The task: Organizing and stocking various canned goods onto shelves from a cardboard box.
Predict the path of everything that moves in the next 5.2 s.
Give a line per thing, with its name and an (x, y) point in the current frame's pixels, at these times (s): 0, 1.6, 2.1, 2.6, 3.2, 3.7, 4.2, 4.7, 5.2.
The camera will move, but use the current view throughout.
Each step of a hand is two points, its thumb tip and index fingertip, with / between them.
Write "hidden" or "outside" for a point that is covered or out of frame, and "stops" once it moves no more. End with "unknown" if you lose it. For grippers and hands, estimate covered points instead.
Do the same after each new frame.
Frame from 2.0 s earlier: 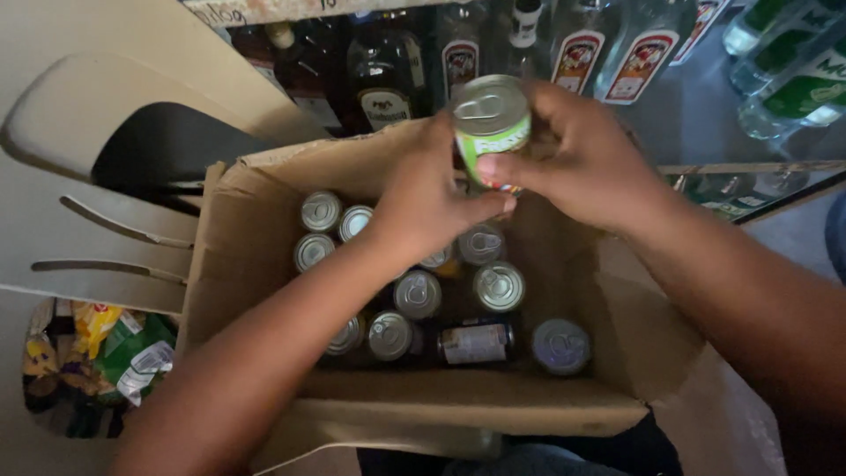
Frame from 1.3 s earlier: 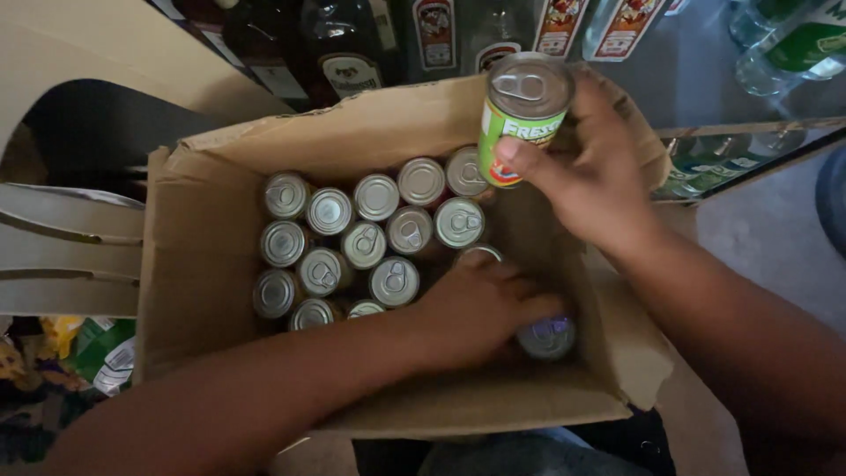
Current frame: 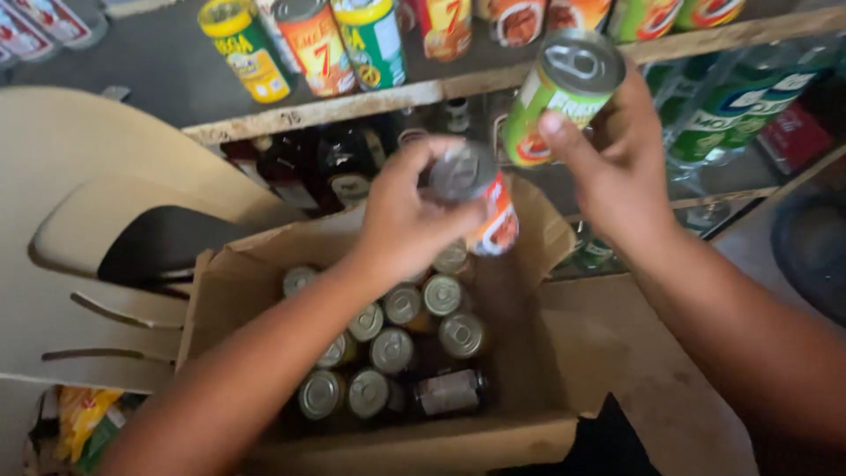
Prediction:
dark blue can with plain purplish end: (449, 393) (449, 393) (449, 393) (473, 356) (457, 344) (415, 369) stops
yellow Wow Ulam can: (406, 307) (406, 307) (406, 307) (406, 307) (406, 307) (406, 307) (424, 287) (448, 267) (476, 232)
left hand: (486, 210)/(469, 157) (543, 90)/(523, 83) (422, 364)/(428, 357) (446, 363)/(441, 358) (452, 381)/(460, 322) (458, 370)/(436, 341) (440, 315)/(424, 265) (450, 242)/(427, 246) (394, 269)/(400, 224)
right hand: (546, 123)/(571, 70) (621, 68)/(645, 44) (503, 319)/(447, 305) (495, 305)/(467, 295) (505, 308)/(468, 295) (517, 329)/(475, 298) (493, 349)/(466, 298) (458, 312)/(442, 255) (470, 258)/(476, 217)

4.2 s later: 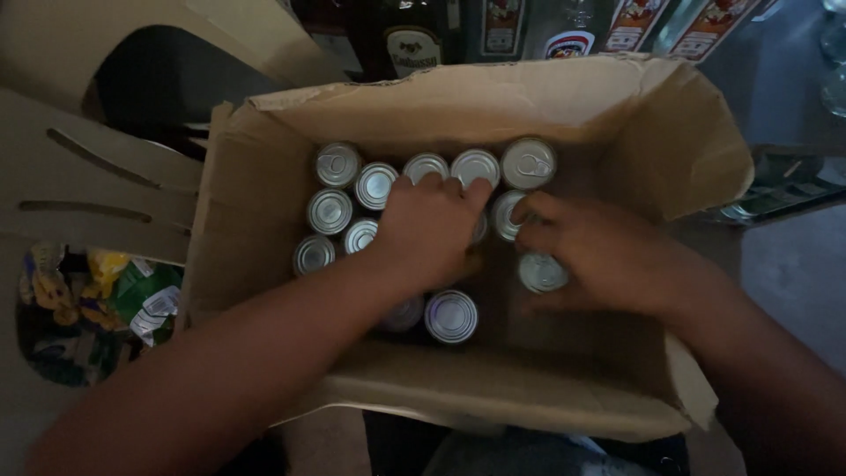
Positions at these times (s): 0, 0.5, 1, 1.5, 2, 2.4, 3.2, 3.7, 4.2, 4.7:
yellow Wow Ulam can: (469, 225) (514, 208) (553, 170) (571, 163) (586, 160) (529, 206) (518, 205) (535, 201) (527, 220) (532, 239)
dark blue pull-tab can: (512, 216) (512, 216) (512, 216) (487, 229) (508, 230) (508, 230) (508, 230) hidden hidden hidden
orange Argentina meat loaf can: (349, 290) (349, 290) (349, 290) (349, 290) (349, 290) (342, 292) (328, 297) (451, 235) (467, 223) (471, 247)
left hand: (476, 258)/(470, 198) (519, 176)/(483, 175) (431, 194)/(449, 142) (459, 252)/(463, 204) (512, 214)/(514, 183) (380, 301)/(386, 293) (345, 306)/(332, 250) (467, 195)/(426, 197) (498, 214)/(463, 167) (474, 205)/(472, 176)
right hand: (531, 310)/(512, 246) (506, 263)/(500, 191) (531, 202)/(548, 151) (550, 186)/(575, 136) (567, 185)/(594, 141) (529, 256)/(529, 176) (517, 252)/(521, 170) (528, 244)/(527, 169) (534, 261)/(515, 187) (561, 276)/(516, 209)

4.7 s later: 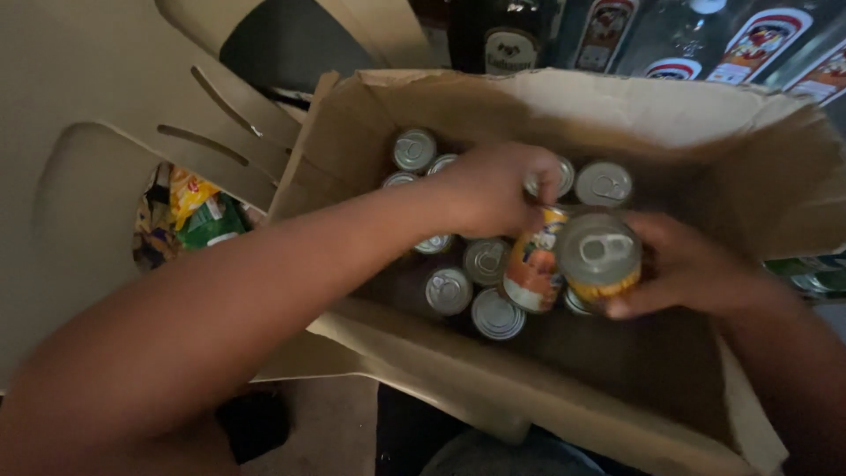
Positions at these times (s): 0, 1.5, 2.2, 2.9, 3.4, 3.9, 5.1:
yellow Wow Ulam can: (599, 262) (617, 242) (615, 241) (625, 224) (690, 256) hidden hidden
orange Argentina meat loaf can: (538, 259) (557, 213) (567, 214) (570, 198) (617, 202) hidden hidden
yellow-orange Argentina can: hidden hidden hidden (378, 218) (395, 237) (289, 334) hidden
yellow and red Argentina can: (428, 244) (428, 244) (440, 223) (457, 194) (510, 224) hidden hidden
left hand: (539, 224)/(542, 197) (396, 265)/(441, 239) (400, 262)/(443, 238) (406, 214)/(486, 151) (431, 240)/(575, 154) unknown
right hand: (612, 304)/(573, 237) (613, 284)/(593, 199) (612, 280)/(593, 201) (624, 265)/(602, 199) (725, 306)/(633, 183) unknown

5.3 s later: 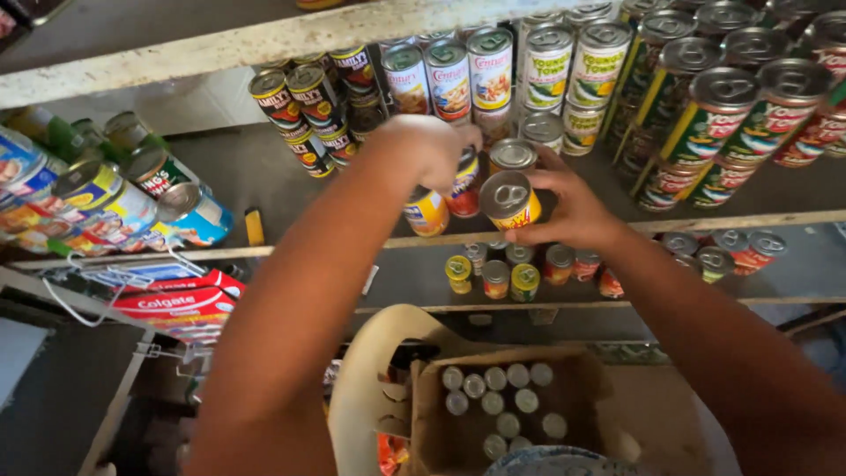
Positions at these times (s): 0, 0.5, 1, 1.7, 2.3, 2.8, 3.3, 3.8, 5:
yellow Wow Ulam can: (510, 202) (500, 203) (525, 203) (536, 185) stops
yellow-orange Argentina can: (424, 210) (436, 216) (438, 206) (430, 175) hidden hidden hidden hidden hidden
yellow and red Argentina can: (461, 182) (470, 181) (461, 162) stops
yellow Argentina can with plain end: (456, 403) (456, 403) (456, 403) (456, 403) hidden hidden (466, 383) (509, 399) (511, 384)
orange Argentina can with plain end: (475, 386) (475, 386) (475, 386) (475, 386) (475, 386) (475, 386) (475, 386) hidden (525, 369)
yellow pull-tab can with red picture: (452, 378) (452, 378) (452, 378) (452, 378) (452, 378) (452, 378) (452, 378) hidden (454, 349)
left hand: (441, 199)/(474, 145) (447, 177)/(489, 137) (448, 188)/(448, 127) (451, 196)/(418, 164) (450, 367)/(441, 358) (451, 388)/(442, 366) (479, 396)/(454, 370) (462, 379)/(465, 350) (463, 374)/(451, 347)
right hand: (512, 242)/(500, 186) (498, 239)/(496, 178) (509, 243)/(517, 194) (545, 214)/(593, 170) (509, 360)/(510, 342) (497, 420)/(495, 396) (487, 418)/(487, 376) (503, 414)/(505, 412) (542, 373)/(516, 381)

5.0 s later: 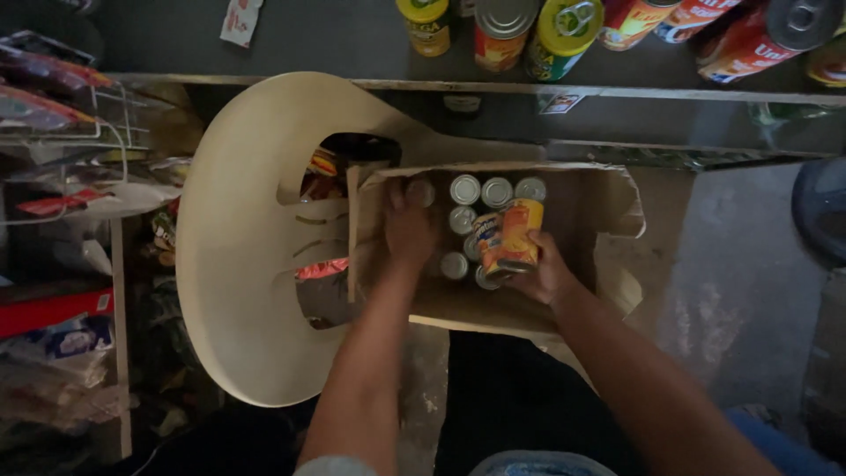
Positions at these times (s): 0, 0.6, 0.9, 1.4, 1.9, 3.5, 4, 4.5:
yellow Argentina can with plain end: (490, 242) (504, 255) (510, 234) (770, 74) hidden hidden hidden hidden
orange Argentina can with plain end: (520, 235) (535, 248) (554, 236) (777, 195) outside outside hidden hidden
yellow pull-tab can with red picture: (419, 194) (402, 241) (423, 247) (630, 127) hidden hidden hidden hidden
left hand: (429, 218)/(418, 183) (403, 245)/(380, 218) (399, 241)/(401, 209) (605, 121)/(596, 16) unknown
right hand: (531, 230)/(494, 233) (541, 251)/(518, 238) (569, 240)/(527, 221) (791, 273)/(736, 118) outside outside outside unknown

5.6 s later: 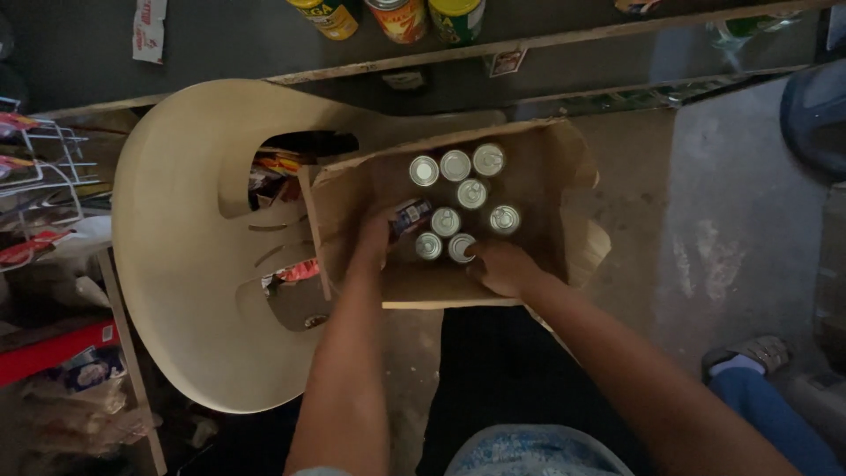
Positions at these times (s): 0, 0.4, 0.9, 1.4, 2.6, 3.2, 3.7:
dark blue can with red and white label: (410, 217) (418, 211) (399, 220) (440, 197) hidden (389, 257) (389, 257)
left hand: (394, 212)/(400, 208) (399, 206)/(390, 196) (459, 219)/(452, 195) (441, 206)/(418, 182) (459, 202)/(458, 186) outside outside
right hand: (469, 271)/(467, 253) (466, 263)/(469, 223) (473, 274)/(463, 245) (479, 264)/(475, 248) (462, 206)/(459, 197) outside outside

